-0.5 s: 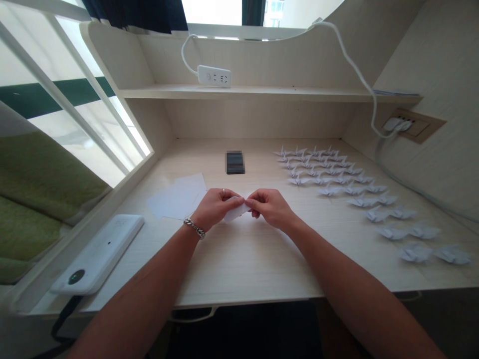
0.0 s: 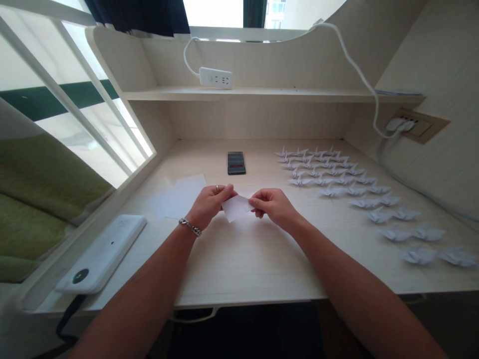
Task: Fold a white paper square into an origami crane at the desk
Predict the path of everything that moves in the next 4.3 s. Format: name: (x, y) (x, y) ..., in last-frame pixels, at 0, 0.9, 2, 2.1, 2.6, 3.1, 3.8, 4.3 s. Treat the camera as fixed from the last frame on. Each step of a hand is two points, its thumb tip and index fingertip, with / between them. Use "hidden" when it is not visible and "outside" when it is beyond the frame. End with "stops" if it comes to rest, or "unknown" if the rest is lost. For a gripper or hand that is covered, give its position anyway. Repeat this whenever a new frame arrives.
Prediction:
folded white origami paper: (237, 207) (237, 205) (242, 203) (244, 193) (244, 205) (242, 203) (244, 209) (243, 208)
left hand: (238, 188)/(238, 199) (243, 194)/(240, 201) (247, 204)/(246, 194) (246, 200)/(244, 196) (244, 202)/(246, 198) (239, 196)/(241, 192) (243, 202)/(246, 202) (244, 199)/(245, 196)
right hand: (247, 200)/(250, 205) (250, 194)/(253, 207) (251, 201)/(252, 201) (251, 197)/(251, 202) (250, 200)/(249, 198) (254, 201)/(249, 191) (251, 198)/(247, 199) (247, 203)/(247, 200)

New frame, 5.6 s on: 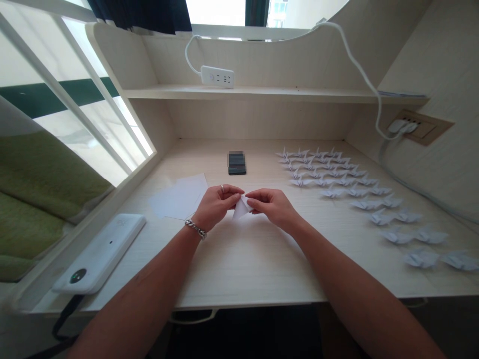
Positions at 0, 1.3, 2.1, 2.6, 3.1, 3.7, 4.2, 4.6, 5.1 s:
folded white origami paper: (241, 208) (243, 212) (240, 205) (241, 207) (240, 212) (239, 214) (239, 214) (232, 204) (240, 210)
left hand: (245, 195)/(244, 194) (248, 203)/(246, 206) (243, 197)/(241, 201) (246, 201)/(244, 205) (247, 202)/(245, 207) (246, 204)/(246, 209) (244, 203)/(244, 208) (237, 196)/(234, 202) (244, 200)/(241, 206)
right hand: (247, 203)/(244, 197) (248, 204)/(248, 207) (250, 207)/(248, 203) (256, 191)/(253, 202) (252, 200)/(254, 211) (250, 203)/(253, 213) (249, 206)/(249, 211) (266, 201)/(265, 204) (260, 207)/(259, 211)

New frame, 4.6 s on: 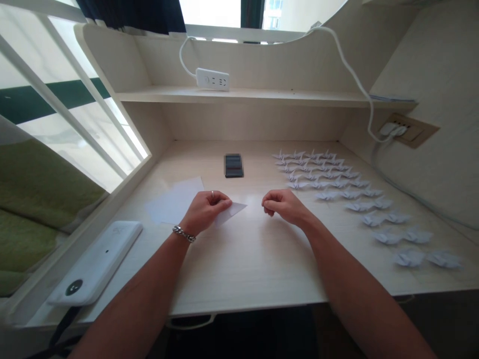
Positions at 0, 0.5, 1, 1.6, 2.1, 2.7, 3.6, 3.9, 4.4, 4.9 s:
folded white origami paper: (230, 210) (238, 216) (237, 230) (248, 216) (245, 220) (242, 212) stops
left hand: (234, 203)/(231, 207) (241, 206)/(239, 211) (245, 215)/(245, 219) (244, 207)/(243, 210) (245, 213)/(247, 207) (243, 209)/(244, 203) (244, 207)/(243, 204) (245, 206)/(244, 201) stops
right hand: (263, 206)/(263, 209) (258, 212)/(256, 217) (248, 212)/(249, 217) (260, 202)/(262, 208) (251, 209)/(251, 207) (249, 207)/(246, 205) (246, 211)/(246, 206) stops

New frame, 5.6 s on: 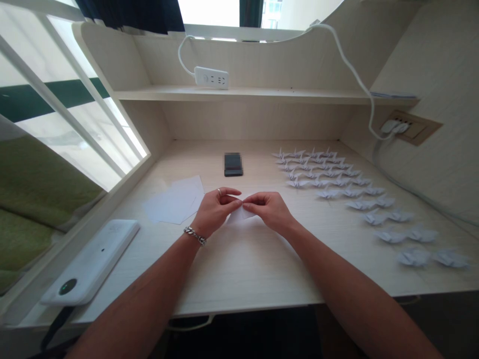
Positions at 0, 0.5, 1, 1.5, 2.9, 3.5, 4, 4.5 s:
folded white origami paper: (239, 211) (238, 210) (239, 209) (238, 207) (238, 202) stops
right hand: (243, 206)/(242, 204) (242, 205)/(242, 204) (240, 203)/(241, 203) (241, 203)/(243, 202) (246, 204)/(247, 207) (246, 205)/(247, 207) (250, 198)/(249, 206) (249, 198)/(253, 209)

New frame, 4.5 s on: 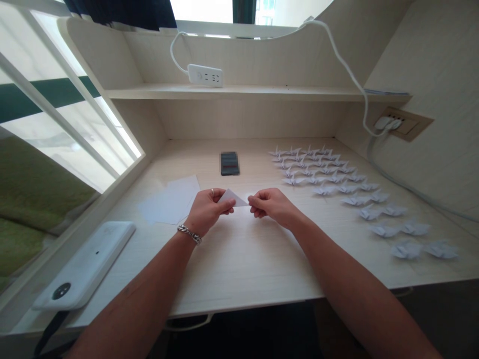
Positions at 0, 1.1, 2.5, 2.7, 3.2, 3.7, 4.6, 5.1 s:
folded white origami paper: (233, 199) (235, 209) (235, 209) (222, 200) (229, 201) (238, 212) (252, 208) (246, 202)
left hand: (239, 201)/(236, 200) (242, 198)/(238, 206) (241, 199)/(236, 203) (226, 191)/(221, 195) (231, 192)/(227, 195) (241, 202)/(238, 207) (241, 209)/(242, 214) (241, 199)/(239, 203)
right hand: (245, 197)/(250, 207) (239, 205)/(241, 208) (244, 206)/(246, 210) (252, 205)/(253, 208) (249, 204)/(249, 207) (246, 199)/(247, 204) (253, 192)/(255, 197) (254, 187)/(255, 192)

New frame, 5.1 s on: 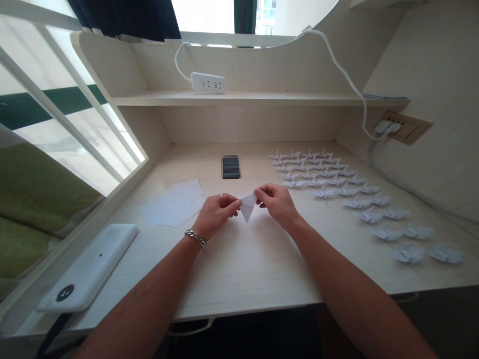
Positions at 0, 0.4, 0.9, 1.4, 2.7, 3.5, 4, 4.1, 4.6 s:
folded white origami paper: (248, 205) (243, 213) (236, 203) (244, 202) (244, 200) (252, 199) (250, 207) stops
left hand: (242, 202)/(241, 206) (244, 206)/(242, 211) (233, 193)/(231, 197) (240, 200)/(236, 198) (249, 210)/(247, 195) (247, 207)/(247, 190) (244, 204)/(242, 199) (244, 204)/(242, 200) (244, 205)/(241, 203)
right hand: (255, 191)/(256, 195) (249, 209)/(247, 213) (246, 204)/(247, 205) (247, 198)/(247, 202) (245, 202)/(243, 202) (254, 198)/(250, 194) (250, 203)/(244, 197) (249, 204)/(244, 199) (247, 205)/(244, 203)

